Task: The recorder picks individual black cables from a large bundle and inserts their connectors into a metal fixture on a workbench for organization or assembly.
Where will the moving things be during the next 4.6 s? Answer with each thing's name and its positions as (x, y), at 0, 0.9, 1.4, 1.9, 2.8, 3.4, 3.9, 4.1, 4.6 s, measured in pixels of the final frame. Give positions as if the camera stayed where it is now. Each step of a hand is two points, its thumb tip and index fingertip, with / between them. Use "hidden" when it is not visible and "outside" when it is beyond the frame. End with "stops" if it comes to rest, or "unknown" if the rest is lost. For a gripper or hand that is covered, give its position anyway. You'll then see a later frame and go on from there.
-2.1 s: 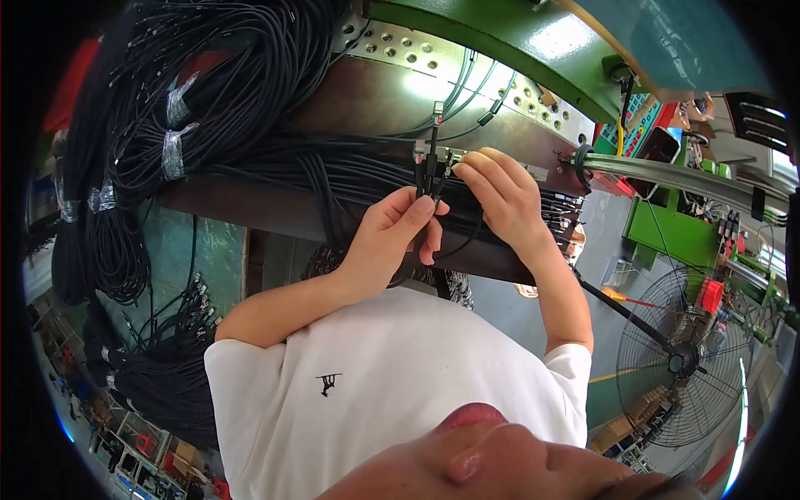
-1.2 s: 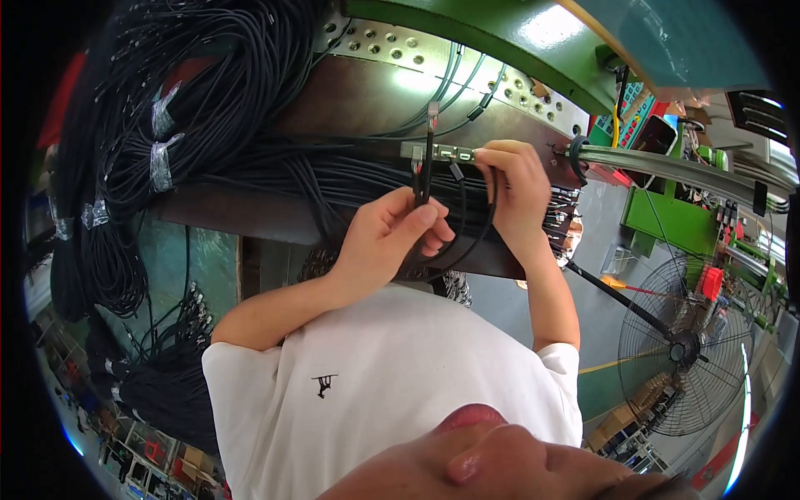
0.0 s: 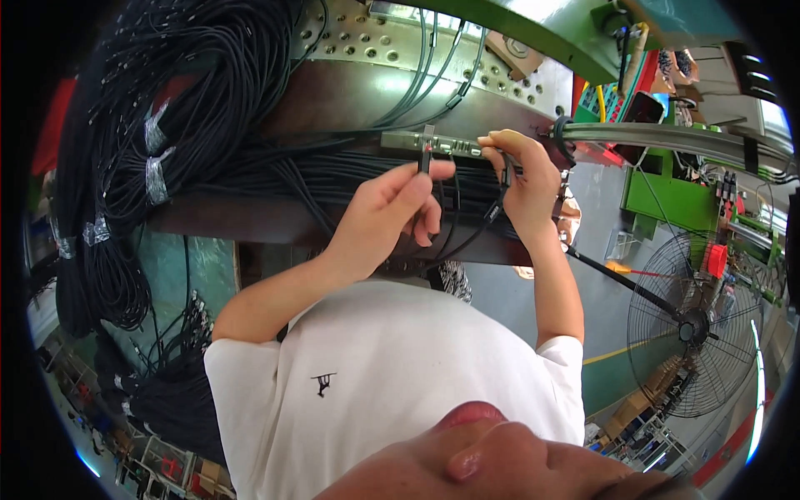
slotted metal fixture bar: (448, 145) (448, 145) (448, 145) (448, 145) (448, 145) (448, 145) (448, 145) (448, 145) (436, 125)
slotted metal fixture bar: hidden (431, 13) (431, 13) (431, 13) (431, 13) (434, 9) (454, 27) (418, 76) (416, 82)
bunch of black cables with connectors: (431, 77) (431, 77) (431, 77) (431, 77) (431, 77) (446, 61) (382, 79) (135, 85) hidden
bunch of black cables with connectors: (450, 200) (494, 213) (467, 210) (465, 204) (466, 209) (461, 209) (461, 209) (461, 209) (433, 194)
black plastic branched runner: hidden hidden hidden hidden hidden hidden (443, 36) (413, 87) (414, 93)
left hand: (423, 180)/(448, 178) (484, 208)/(484, 171) (437, 197)/(445, 166) (422, 209)/(438, 170) (411, 159)/(422, 151) (461, 7)/(485, 29) (360, 68)/(350, 100) (111, 74)/(134, 75) (451, 175)/(443, 203)
right hand: (494, 151)/(495, 143) (502, 162)/(507, 153) (493, 164)/(493, 157) (494, 171)/(494, 161) (500, 170)/(496, 163) (490, 3)/(495, 5) (487, 52)/(489, 51) (462, 87)/(468, 75) (458, 139)/(464, 121)

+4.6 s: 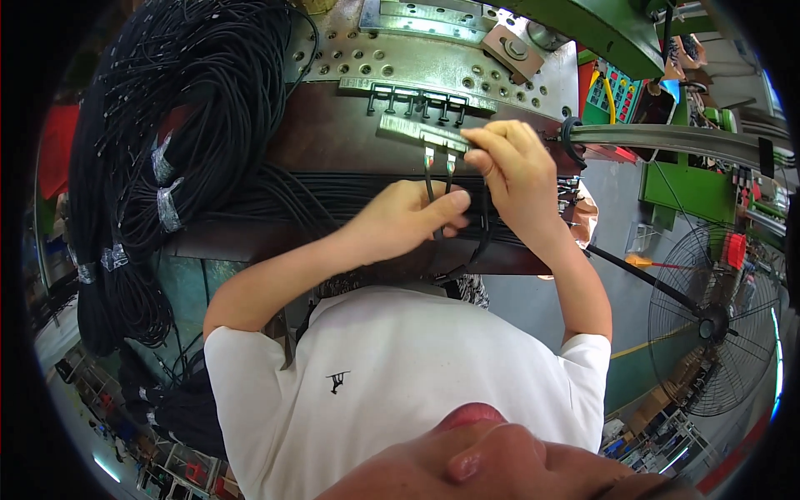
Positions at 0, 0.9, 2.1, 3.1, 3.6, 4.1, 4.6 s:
slotted metal fixture bar: (442, 137) (436, 24) hidden hidden hidden hidden hidden
slotted metal fixture bar: (418, 94) (418, 94) (418, 94) (418, 94) (418, 94) (421, 95) (455, 129)
bunch of black cables with connectors: (444, 206) (444, 77) (444, 85) (444, 85) (444, 85) (435, 95) (427, 98)
black plastic branched runner: (416, 105) (416, 105) (416, 105) (416, 105) (416, 105) (435, 107) (545, 162)
left hand: (460, 189)/(455, 215) (410, 10)/(402, 3) (334, 183)/(354, 133) (301, 244)/(298, 239) (392, 315)/(412, 283) (388, 153)/(358, 103) (367, 179)/(362, 147)
right hand: (466, 150)/(471, 132) (478, 28)/(473, 15) (565, 145)/(568, 118) (506, 252)/(514, 240) (600, 202)/(605, 183) (458, 123)/(469, 96) (572, 184)/(575, 169)

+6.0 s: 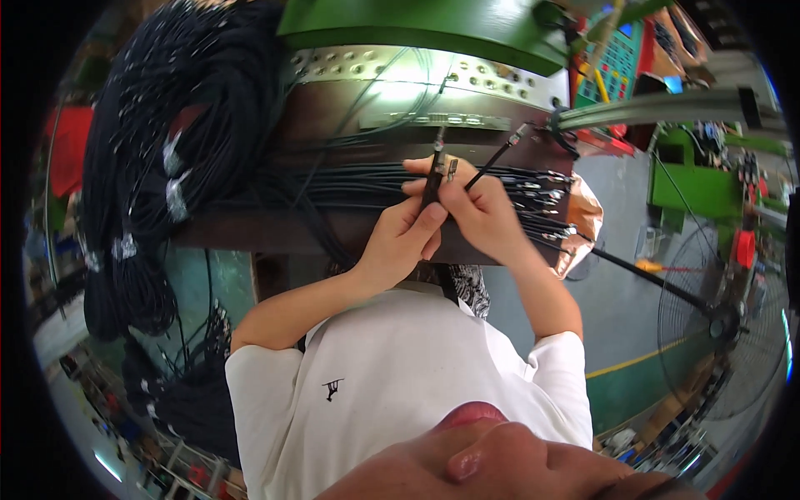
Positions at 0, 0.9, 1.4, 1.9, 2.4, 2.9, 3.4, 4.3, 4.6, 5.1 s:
slotted metal fixture bar: (438, 121) (421, 155) (399, 146) (411, 150) stops
bunch of black cables with connectors: (434, 194) (377, 194) (389, 192) (390, 185) (406, 193) (414, 193) (417, 189) (427, 208) (429, 215) (449, 209)
left hand: (441, 207)/(451, 216) (391, 195)/(413, 221) (409, 201)/(432, 226) (382, 175)/(412, 190) (417, 201)/(430, 235) (422, 198)/(455, 233) (422, 195)/(451, 230) (417, 237)/(406, 252) (414, 238)/(400, 254) (425, 206)/(430, 168)
right hand: (433, 190)/(417, 176) (413, 158)/(410, 154) (423, 163)/(412, 151) (432, 155)/(431, 150) (476, 148)/(463, 130) (472, 173)/(458, 159) (473, 178)/(462, 163) (515, 165)/(510, 143) (491, 202)/(496, 192) (489, 174)/(482, 159)

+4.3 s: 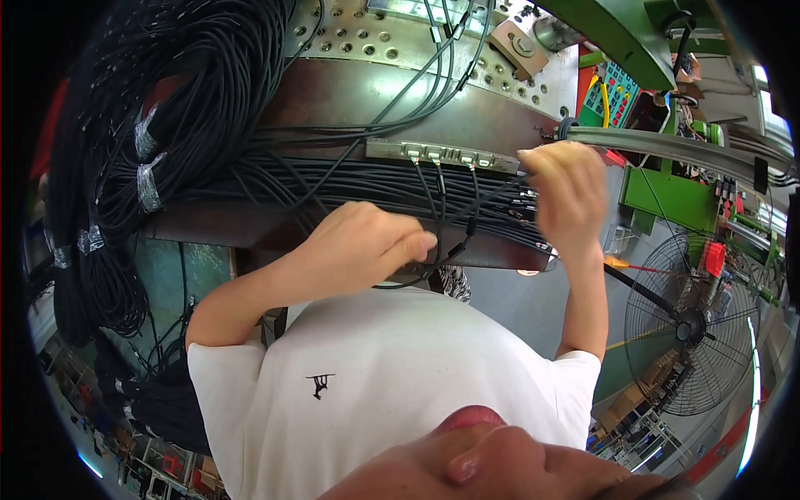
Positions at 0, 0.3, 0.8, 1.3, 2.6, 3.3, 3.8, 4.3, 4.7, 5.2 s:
slotted metal fixture bar: (428, 9) (428, 9) (428, 9) (428, 9) (485, 10) (430, 90) stops
slotted metal fixture bar: (442, 154) (442, 154) (442, 154) (442, 154) (442, 154) (436, 154) (468, 1) (447, 3) (448, 11) outside
bunch of black cables with connectors: (444, 65) (444, 65) (444, 65) (444, 65) (434, 94) hidden hidden hidden hidden hidden
bunch of black cables with connectors: (450, 219) (450, 225) (468, 219) (459, 213) (458, 216) (432, 212) (417, 40) (445, 64) (447, 69) (440, 66)
black plastic branched runner: hidden hidden hidden hidden (469, 16) (442, 108) stops
left hand: (429, 244)/(411, 256) (429, 246)/(408, 259) (438, 211)/(447, 170) (412, 52)/(411, 53) (447, 66)/(477, 100) (382, 184)/(383, 210) outside/(439, 4) outside outside (412, 0)/outside
right hand: (531, 175)/(532, 155) (501, 210)/(509, 201) (496, 177)/(495, 163) (500, 180)/(493, 166) (495, 23)/(507, 10) (448, 168)/(445, 146) (462, 0)/outside (475, 21)/(469, 3) (478, 21)/(489, 14) (479, 16)/(493, 11)

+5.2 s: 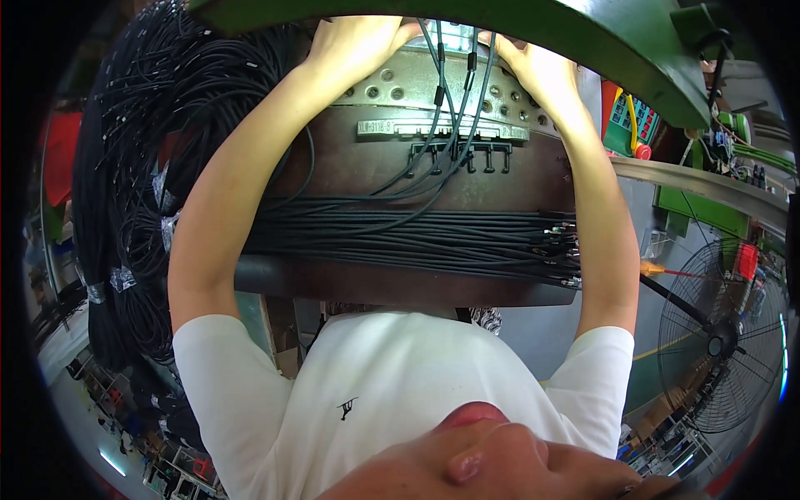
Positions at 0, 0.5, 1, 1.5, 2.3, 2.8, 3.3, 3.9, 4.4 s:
slotted metal fixture bar: (444, 130) (444, 130) (444, 130) (444, 130) (444, 130) (444, 130) (443, 126) (465, 192) (469, 194)
bunch of black cables with connectors: hidden hidden hidden hidden hidden (555, 259) (444, 241) (444, 249) (433, 248)
black plastic branched runner: (459, 155) (459, 155) (459, 155) (459, 155) (459, 155) (459, 155) (455, 139) hidden hidden
left hand: (415, 30)/(404, 25) (311, 276)/(309, 266) (314, 262)/(311, 254) (375, 337)/(380, 313) (368, 224)/(364, 209) (550, 263)/(527, 277) (446, 252)/(463, 258) (440, 258)/(455, 262) (424, 259)/(447, 274)
right hand: (490, 37)/(505, 29) (524, 291)/(535, 272) (520, 273)/(526, 261) (525, 307)/(528, 295) (600, 284)/(606, 279) (547, 288)/(550, 275) (512, 165)/(519, 146) (483, 208)/(480, 200) (462, 203)/(459, 195)

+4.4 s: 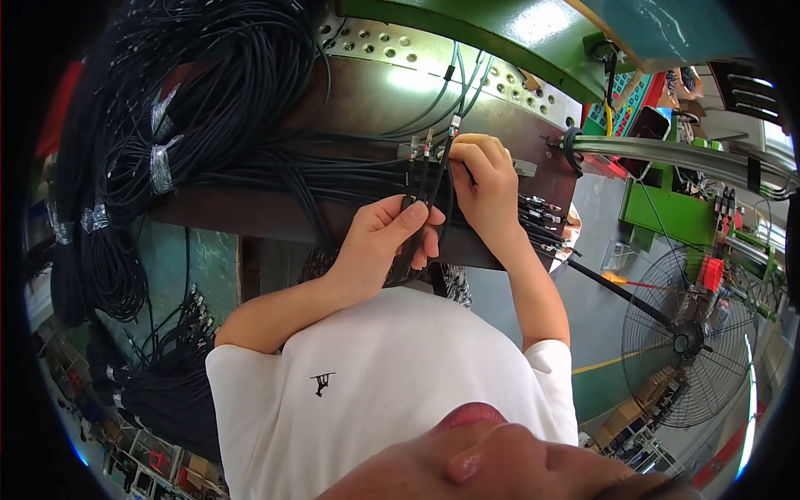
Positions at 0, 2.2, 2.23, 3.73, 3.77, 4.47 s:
bunch of black cables with connectors: (425, 197) (460, 212) (456, 213) (460, 214) (461, 213) (467, 215)
left hand: (419, 202)/(438, 221) (479, 221)/(471, 261) (465, 216)/(453, 251) (373, 231)/(328, 234) (372, 231)/(328, 234) (396, 256)/(391, 238)
right hand: (453, 162)/(454, 153) (534, 193)/(530, 177) (543, 189)/(541, 173) (548, 180)/(558, 164) (545, 180)/(555, 164) (506, 180)/(512, 174)

